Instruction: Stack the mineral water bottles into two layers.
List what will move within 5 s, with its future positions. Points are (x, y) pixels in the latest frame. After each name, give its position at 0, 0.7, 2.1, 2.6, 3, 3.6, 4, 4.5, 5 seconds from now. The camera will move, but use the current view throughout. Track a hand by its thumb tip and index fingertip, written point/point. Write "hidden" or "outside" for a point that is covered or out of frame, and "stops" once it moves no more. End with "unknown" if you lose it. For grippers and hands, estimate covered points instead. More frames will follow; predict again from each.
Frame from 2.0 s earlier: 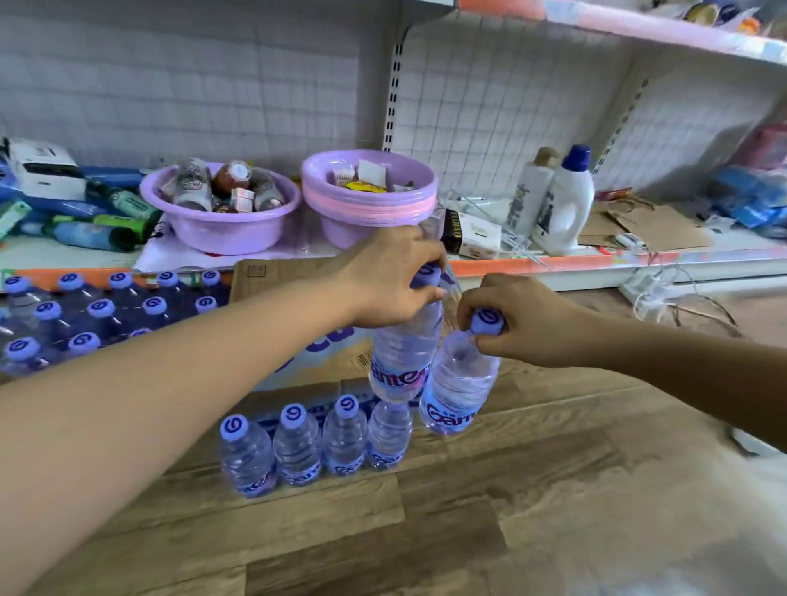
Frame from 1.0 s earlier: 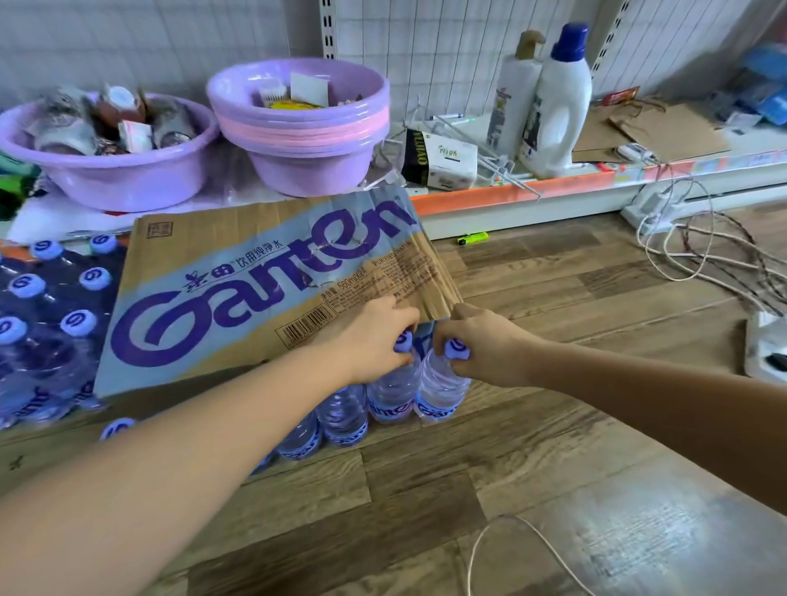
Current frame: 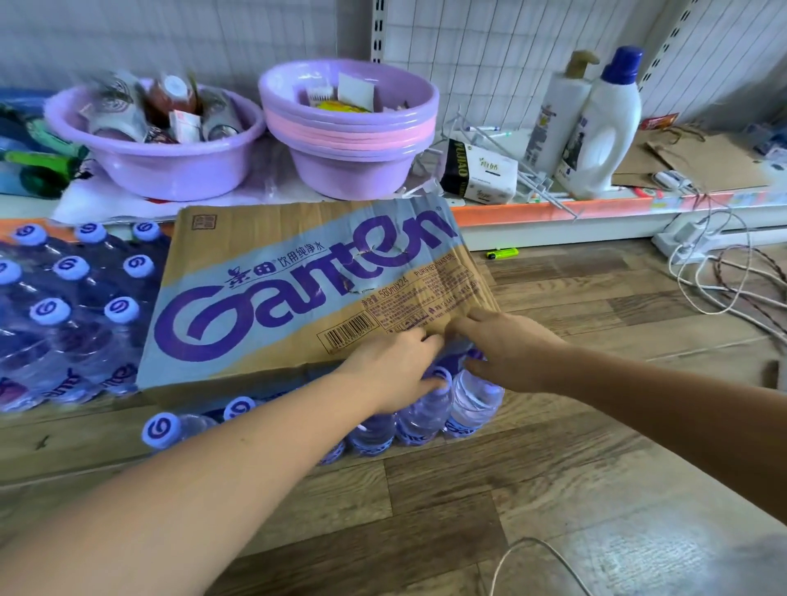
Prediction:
Ganten water bottle: (473, 401) (456, 389) stops
Ganten water bottle: (71, 350) (71, 350) (71, 350) (71, 350) (71, 350) (71, 350) (71, 350) (72, 347) outside
Ganten water bottle: (128, 344) (128, 344) (128, 344) (128, 344) (128, 344) (128, 344) (128, 344) (112, 341) (29, 310)
left hand: (450, 374)/(436, 340) (141, 324)/(146, 278) outside outside (5, 306)/(54, 264) (29, 312)/(73, 276) (34, 322)/(78, 282) (22, 322)/(80, 292) outside/(8, 268)
right hand: (459, 357)/(444, 328) (161, 320)/(142, 268) (1, 294)/(38, 239) (21, 309)/(67, 261) (65, 301)/(104, 265) (119, 298)/(146, 281) (121, 318)/(121, 286) (110, 314)/(122, 298) (27, 280)/(53, 263)

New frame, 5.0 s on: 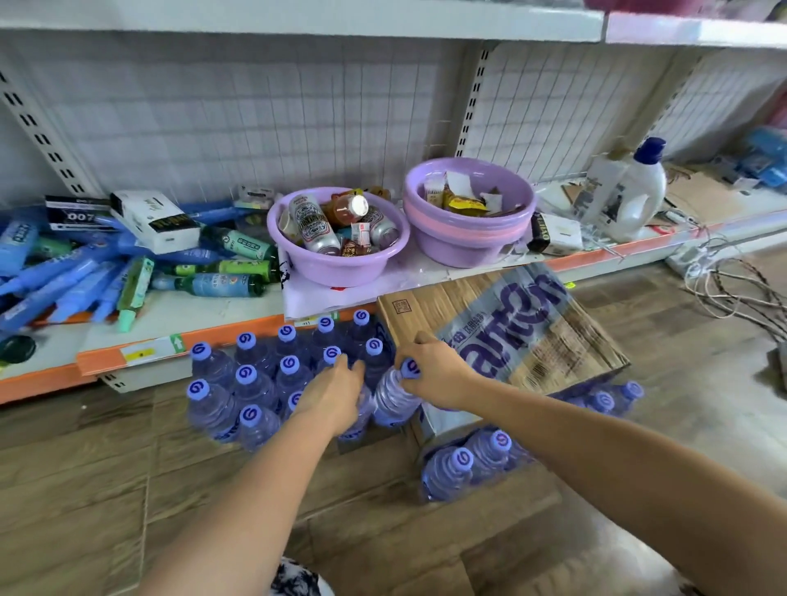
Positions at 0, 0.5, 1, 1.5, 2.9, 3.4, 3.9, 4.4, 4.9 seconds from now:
Ganten water bottle: (355, 412) (417, 431) (442, 511) (473, 526) (472, 519) stops
Ganten water bottle: (396, 396) (488, 425) (541, 503) (516, 514) (520, 502) stops
Ganten water bottle: (258, 426) (258, 426) (258, 426) (258, 426) (258, 426) (266, 441) (279, 459) (394, 421) (580, 439)
Ganten water bottle: (296, 404) (296, 404) (296, 404) (296, 404) (296, 404) (304, 432) (328, 440) (483, 416) (661, 459)
left hand: (348, 391)/(352, 368) (425, 401)/(411, 384) (469, 488)/(450, 462) (497, 514)/(475, 484) (305, 448)/(298, 426) (260, 426)/(252, 400) (271, 433)/(257, 417) (402, 378)/(390, 361) (602, 395)/(585, 375)
right hand: (403, 378)/(399, 364) (503, 387)/(498, 373) (545, 479)/(534, 467) (523, 507)/(512, 491) (392, 415)/(390, 402) (296, 420)/(283, 396) (318, 407)/(306, 401) (478, 360)/(462, 343) (645, 403)/(626, 383)

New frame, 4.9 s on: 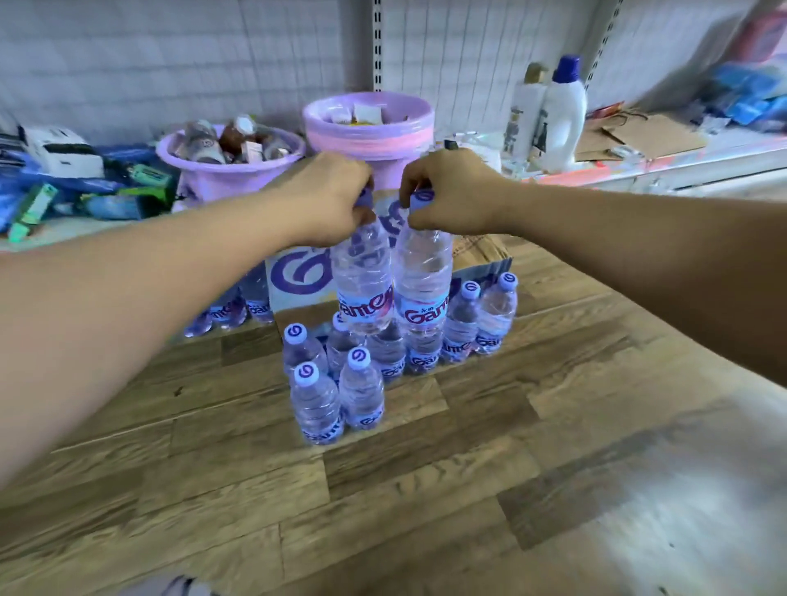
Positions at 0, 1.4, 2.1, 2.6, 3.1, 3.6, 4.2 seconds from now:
Ganten water bottle: (363, 270) (408, 374) (399, 363) stops
Ganten water bottle: (423, 268) (444, 366) (450, 369) stops
Ganten water bottle: (162, 281) (162, 281) (162, 281) (162, 281) (169, 305) (145, 301) (312, 212)
Ganten water bottle: (248, 274) (248, 274) (248, 274) (248, 274) (241, 291) (205, 290) (397, 191)
left hand: (370, 212)/(358, 197) (416, 355)/(406, 340) (187, 293)/(178, 292) (155, 279)/(144, 252) (167, 282)/(153, 271) (147, 256)/(122, 246) (324, 131)/(288, 129)
right hand: (411, 214)/(402, 203) (447, 341)/(436, 324) (268, 270)/(279, 255) (240, 262)/(240, 242) (233, 268)/(230, 255) (197, 250)/(192, 241) (383, 114)/(369, 94)

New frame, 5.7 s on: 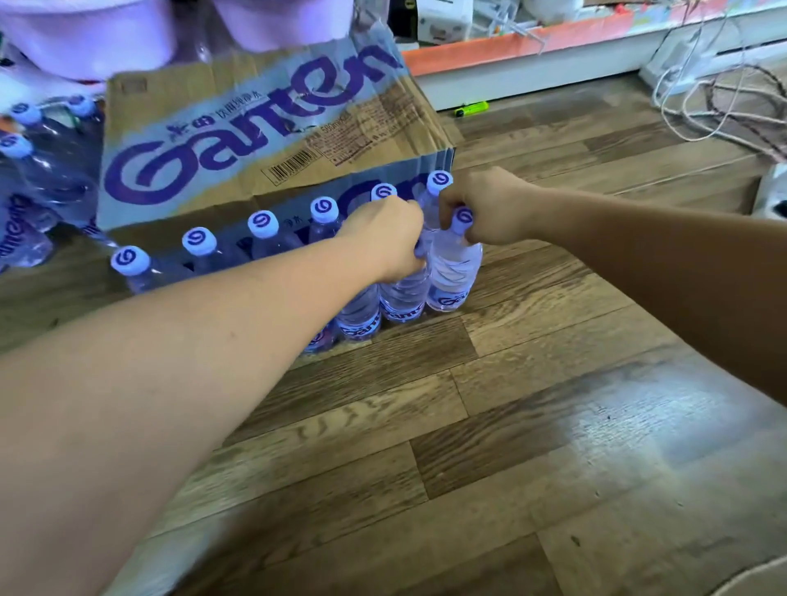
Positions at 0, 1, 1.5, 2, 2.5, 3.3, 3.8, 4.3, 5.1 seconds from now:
Ganten water bottle: (403, 289) (404, 294) (403, 294) (412, 245) stops
Ganten water bottle: (453, 264) (451, 269) (450, 271) (425, 264) stops
Ganten water bottle: outside outside outside outside outside outside outside outside (150, 426)
Ganten water bottle: (63, 191) (63, 191) (63, 191) (63, 191) (63, 191) (59, 205) (20, 301) outside (244, 396)
left hand: (421, 252)/(404, 235) (417, 245)/(403, 233) (415, 247)/(401, 232) (272, 166)/(261, 112) outside outside outside outside (113, 405)/(108, 386)
right hand: (468, 232)/(443, 220) (466, 237)/(448, 220) (457, 243)/(455, 221) (317, 173)/(324, 135) (5, 187)/(16, 139) (38, 177)/(29, 163) outside outside (213, 381)/(201, 358)

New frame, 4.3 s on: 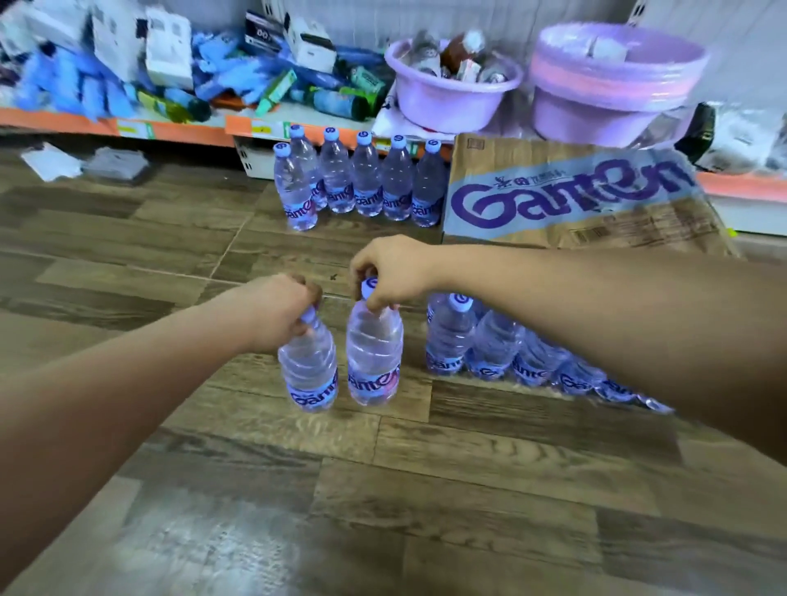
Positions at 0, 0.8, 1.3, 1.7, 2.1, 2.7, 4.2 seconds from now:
Ganten water bottle: (309, 362) (438, 381) (452, 387) (451, 387) (447, 364) stops
Ganten water bottle: (374, 345) (507, 390) (498, 388) (496, 389) (503, 387) stops
Ganten water bottle: (294, 188) (294, 188) (294, 188) (294, 188) (294, 188) (294, 188) (281, 233)
Ganten water bottle: (428, 184) (428, 184) (428, 184) (428, 184) (428, 184) (428, 184) (391, 224)
left hand: (308, 321)/(310, 302) (442, 353)/(438, 339) (474, 361)/(462, 335) (469, 356)/(457, 333) (443, 339)/(444, 286) (280, 197)/(272, 158) (267, 206)/(272, 197)
right hand: (369, 305)/(360, 297) (508, 369)/(499, 349) (503, 364)/(498, 344) (502, 363)/(494, 346) (488, 324)/(493, 301) (411, 195)/(420, 180) (391, 189)/(393, 181)

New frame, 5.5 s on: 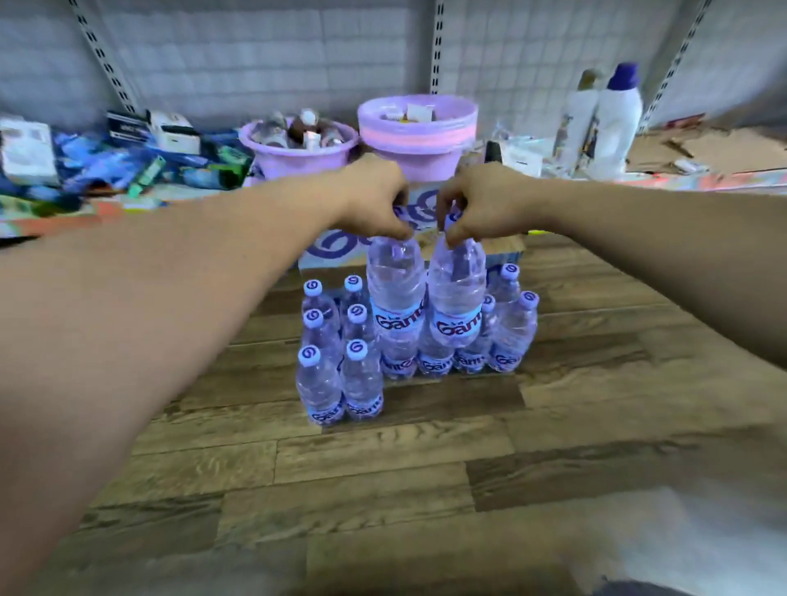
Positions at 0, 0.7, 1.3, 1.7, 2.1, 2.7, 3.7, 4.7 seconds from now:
Ganten water bottle: (396, 280) (403, 376) (403, 377) (405, 370) stops
Ganten water bottle: (456, 283) (445, 365) (443, 371) (447, 364) stops
Ganten water bottle: (242, 233) (242, 233) (242, 233) (242, 233) (242, 233) (242, 233) (238, 240) (435, 227)
Ganten water bottle: (270, 232) (270, 232) (270, 232) (270, 232) (270, 232) (270, 232) (271, 242) (506, 227)
left hand: (411, 230)/(388, 217) (413, 354)/(404, 338) (411, 354)/(403, 337) (386, 269)/(370, 267) (197, 240)/(190, 237) (194, 210)/(195, 191) (230, 204)/(229, 195) (456, 165)/(417, 157)
right hand: (445, 239)/(440, 223) (443, 342)/(440, 325) (442, 351)/(439, 333) (412, 301)/(419, 281) (290, 238)/(303, 229) (247, 210)/(246, 194) (264, 208)/(262, 204) (513, 175)/(494, 175)

